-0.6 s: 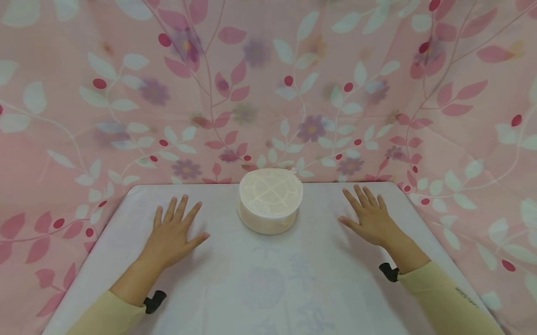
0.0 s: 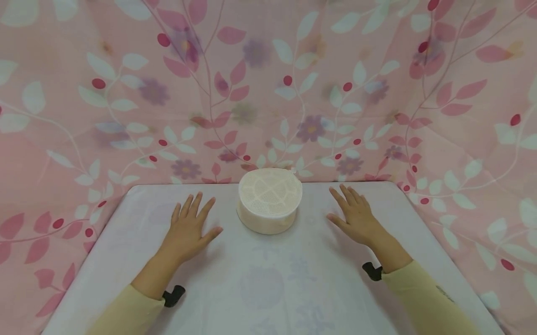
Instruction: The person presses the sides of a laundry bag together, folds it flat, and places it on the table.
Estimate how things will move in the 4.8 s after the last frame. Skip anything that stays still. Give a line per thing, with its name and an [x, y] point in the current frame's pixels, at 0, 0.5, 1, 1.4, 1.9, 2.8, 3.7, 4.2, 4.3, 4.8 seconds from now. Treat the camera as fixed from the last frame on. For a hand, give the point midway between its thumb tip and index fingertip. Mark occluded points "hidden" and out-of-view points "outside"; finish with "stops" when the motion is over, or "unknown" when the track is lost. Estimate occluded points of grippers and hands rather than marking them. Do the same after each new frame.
left hand: [215, 215] [226, 208] [236, 202] unknown

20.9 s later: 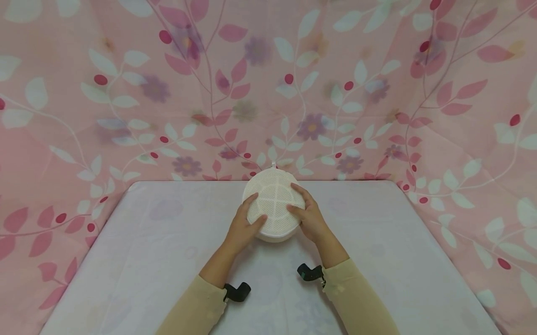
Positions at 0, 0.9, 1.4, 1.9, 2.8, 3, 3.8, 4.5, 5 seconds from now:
right hand: [287, 195] [283, 197] [282, 199] [282, 199] [282, 202] [282, 203] [281, 204] [277, 208] unknown

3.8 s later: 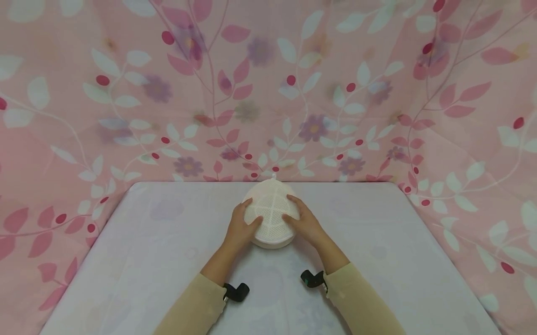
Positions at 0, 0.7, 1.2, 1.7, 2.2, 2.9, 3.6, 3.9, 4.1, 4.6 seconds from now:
left hand: [254, 208] [258, 210] [263, 215] [265, 220] [265, 223] [265, 226] stops

